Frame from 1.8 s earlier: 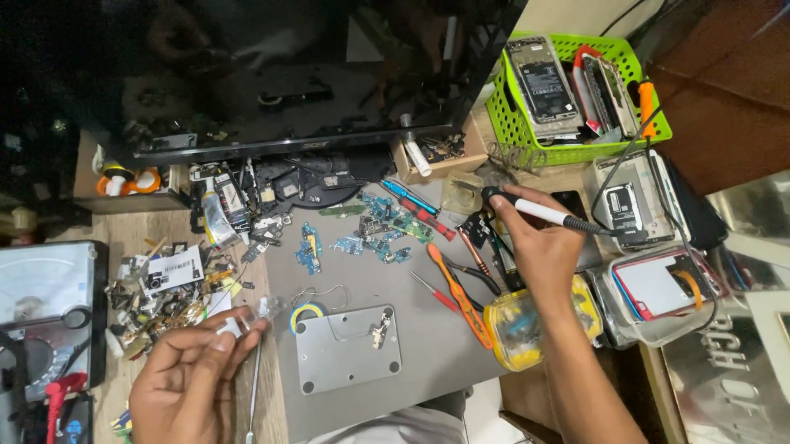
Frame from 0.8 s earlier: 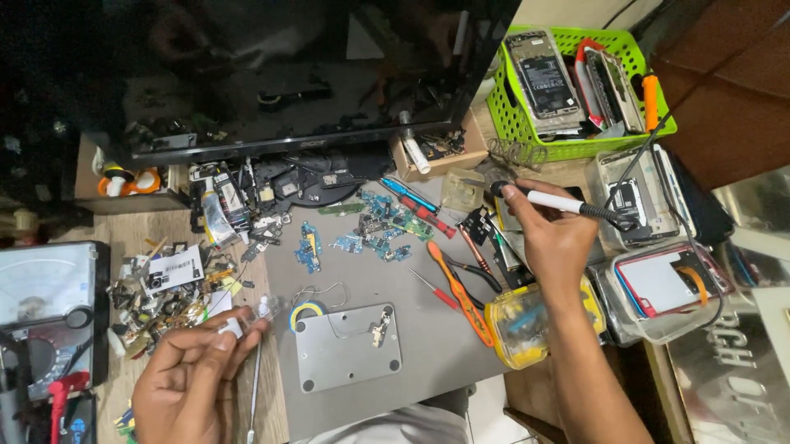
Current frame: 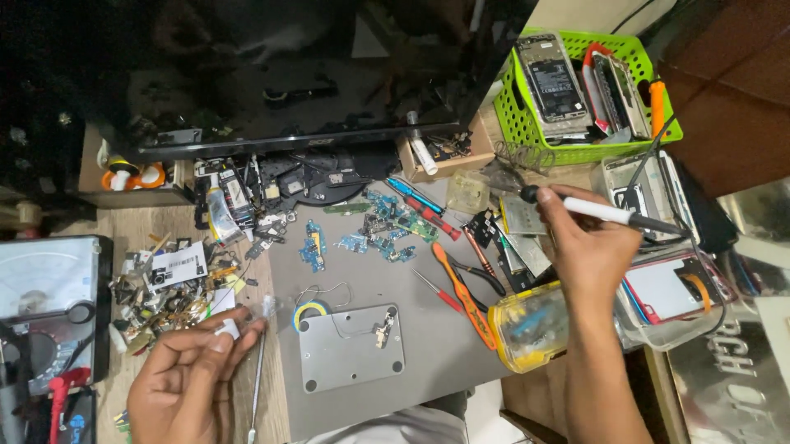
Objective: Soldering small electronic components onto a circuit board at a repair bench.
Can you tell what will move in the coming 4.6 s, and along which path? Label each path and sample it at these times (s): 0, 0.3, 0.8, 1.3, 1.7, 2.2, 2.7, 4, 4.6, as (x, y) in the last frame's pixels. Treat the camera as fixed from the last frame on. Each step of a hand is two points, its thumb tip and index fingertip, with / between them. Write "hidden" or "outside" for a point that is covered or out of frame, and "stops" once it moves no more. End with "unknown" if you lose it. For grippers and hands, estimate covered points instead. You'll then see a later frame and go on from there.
white and black soldering iron: (570, 203) (652, 198) (652, 191) (617, 187) (598, 186) (592, 195) stops
small clear plastic bag with white label: (237, 326) (236, 326) (232, 330) (241, 328) (260, 333) (299, 351) (319, 368) (372, 376) (383, 373)
small black charging-port circuit board: (384, 329) (384, 329) (384, 329) (384, 329) (384, 329) (384, 329) (385, 327) (404, 344) (408, 337)
left hand: (223, 340)/(226, 348) (221, 339)/(225, 343) (219, 344)/(218, 351) (226, 344)/(228, 348) (238, 346)/(249, 342) (296, 359)/(273, 358) (313, 370)/(302, 360) (370, 366)/(359, 332) (382, 370)/(374, 344)
right hand: (542, 195)/(552, 189) (627, 176)/(628, 181) (633, 168)/(625, 180) (596, 167)/(597, 174) (575, 167)/(582, 167) (428, 341)/(432, 307) (380, 349)/(389, 311) (409, 354)/(413, 320) (418, 344)/(440, 321)

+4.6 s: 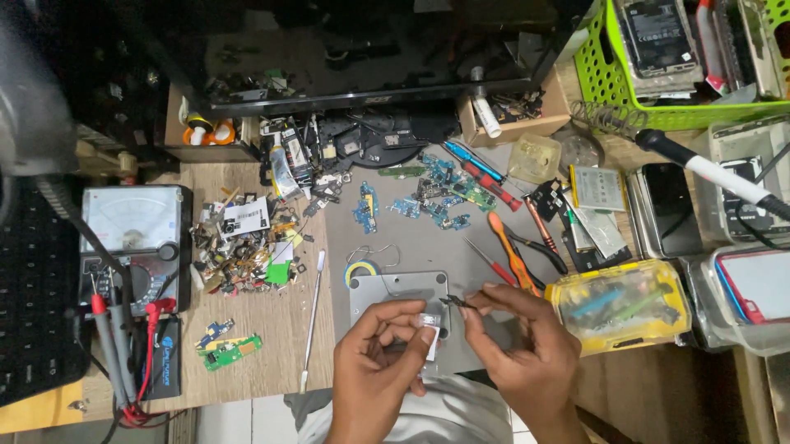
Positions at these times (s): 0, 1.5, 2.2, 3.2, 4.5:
small clear plastic bag with white label: (430, 335) (435, 350) (433, 345) (408, 308) (411, 316)
small black charging-port circuit board: (458, 302) (464, 321) (467, 316) (444, 299) (439, 311)
left hand: (429, 332)/(423, 307) (437, 349)/(436, 317) (431, 344)/(425, 318) (410, 318)/(411, 300) (411, 326)/(412, 308)
right hand: (468, 311)/(493, 289) (481, 318)/(485, 321) (485, 313)/(484, 322) (452, 311)/(462, 312) (450, 321)/(459, 318)

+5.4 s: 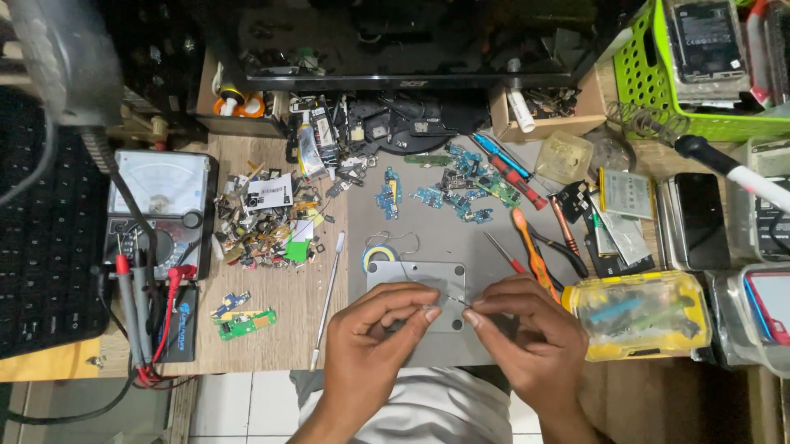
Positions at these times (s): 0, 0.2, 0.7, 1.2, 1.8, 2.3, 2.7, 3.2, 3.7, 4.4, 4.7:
white and black soldering iron: (737, 174) (737, 174) (737, 174) (737, 174) (737, 174) (737, 174) (737, 174) (737, 174) (749, 177) (675, 331) (580, 368)
small clear plastic bag with white label: (438, 303) (437, 304) (437, 304) (421, 300) (404, 280) (402, 272) (402, 272) hidden hidden hidden hidden
small black charging-port circuit board: (459, 301) (457, 301) (457, 301) (460, 289) (467, 289) (457, 292) (452, 293) (446, 279) (451, 276) stops
left hand: (434, 314)/(437, 298) (432, 314)/(435, 298) (433, 315)/(436, 299) (424, 312)/(422, 298) (419, 314)/(411, 289) (448, 314)/(445, 293) (447, 306)/(442, 288) (438, 289)/(444, 272) (439, 285)/(446, 276) (448, 284)/(443, 280) (440, 280)/(445, 280)
right hand: (466, 313)/(478, 308) (466, 313)/(477, 310) (465, 313)/(477, 311) (472, 303)/(480, 291) (477, 303)/(480, 300) (469, 308)/(474, 303) (460, 317)/(462, 308) (624, 248)/(651, 221) (725, 153)/(733, 138) (656, 329)/(658, 290) (554, 354)/(554, 329)

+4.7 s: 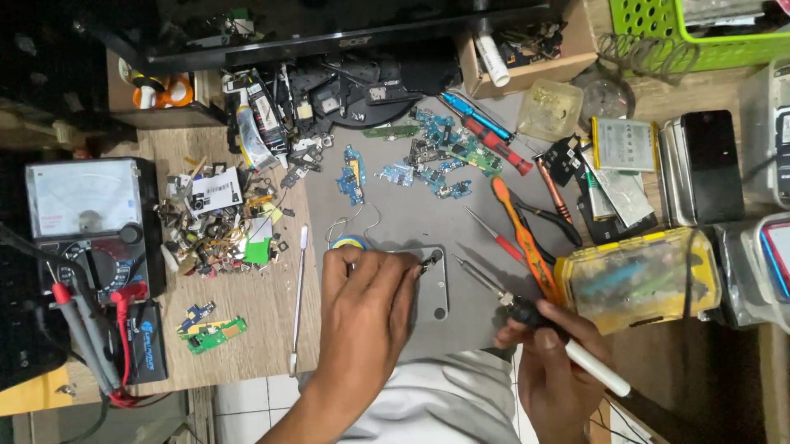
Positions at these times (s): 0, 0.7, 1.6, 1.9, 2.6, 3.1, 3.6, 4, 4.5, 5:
white and black soldering iron: (574, 350) (566, 350) (551, 355) (553, 351) (547, 353) (549, 352) (545, 350) (544, 350) (535, 356) (533, 356)
small black charging-port circuit board: (427, 264) (423, 266) (416, 272) stops
left hand: (410, 272)/(416, 271) (419, 284)/(415, 255) (419, 281)/(413, 268) (421, 287)/(417, 272) (422, 287)/(418, 273) (421, 286)/(417, 278) (422, 287)/(418, 267) (421, 285)/(419, 275) stops
right hand: (546, 335)/(546, 306) (535, 333)/(540, 308) (519, 334)/(525, 316) (521, 332)/(522, 309) (515, 331)/(518, 312) (517, 332)/(518, 310) (513, 337)/(501, 337) (501, 339)/(501, 336) (503, 345)/(508, 318) (502, 348)/(505, 320)

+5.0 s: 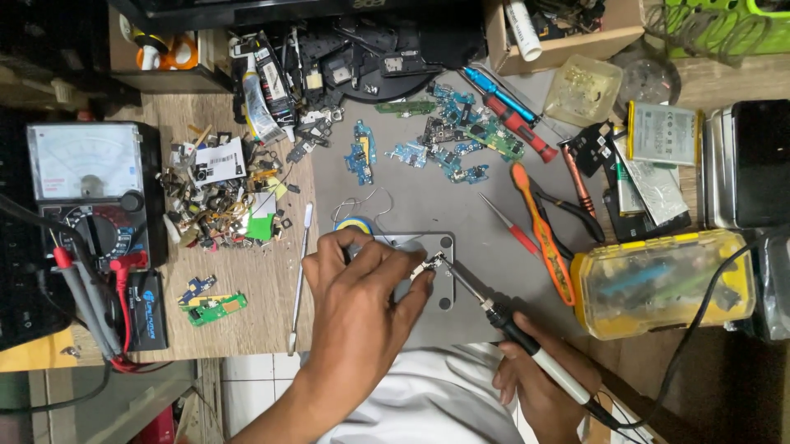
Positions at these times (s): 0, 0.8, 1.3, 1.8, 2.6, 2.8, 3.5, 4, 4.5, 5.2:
small black charging-port circuit board: (427, 265) (427, 266) (427, 266) (426, 264) (429, 264) (434, 267) (434, 241) stops
left hand: (427, 277)/(428, 264) (428, 276)/(427, 260) (428, 278)/(426, 263) (432, 274)/(425, 260) (429, 275)/(426, 262) (437, 278)/(430, 262) (429, 249)/(434, 229) (425, 250)/(427, 235) stops
right hand: (508, 345)/(514, 317) (509, 344)/(513, 318) (509, 351)/(518, 319) (505, 346)/(514, 326) (509, 344)/(516, 324) (517, 347)/(525, 324) (526, 327)/(526, 310) (515, 326)/(522, 308) (511, 326)/(517, 304) (512, 318)/(519, 301)

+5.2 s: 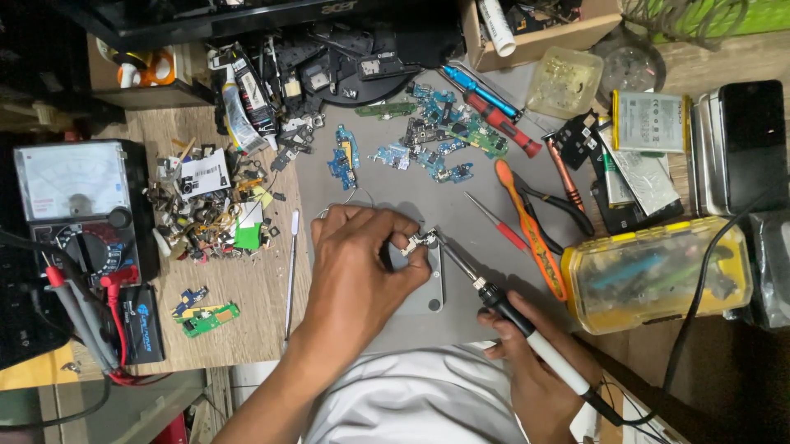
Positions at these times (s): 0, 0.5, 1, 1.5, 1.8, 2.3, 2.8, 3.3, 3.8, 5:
white and black soldering iron: (536, 340) (535, 338) (539, 335) (536, 340) (540, 337) (543, 340) (551, 347) (557, 348) (560, 348) (570, 345)
small black charging-port circuit board: (420, 242) (420, 242) (420, 241) (419, 241) (420, 240) (421, 241) (428, 237) (425, 240) (436, 244) (434, 244)
left hand: (415, 254)/(415, 236) (414, 252)/(414, 238) (416, 252)/(416, 234) (416, 253)/(416, 233) (416, 253)/(416, 233) (417, 254)/(417, 236) (428, 251)/(424, 233) (429, 251)/(423, 237) (437, 266)/(427, 216) (432, 261)/(411, 275)
right hand: (505, 315)/(512, 298) (508, 318)/(513, 295) (513, 313)/(511, 294) (506, 321)/(495, 326) (510, 318)/(514, 295) (510, 319)/(516, 300) (520, 327)/(525, 308) (527, 329)/(530, 307) (529, 325)/(533, 308) (539, 324)/(544, 301)

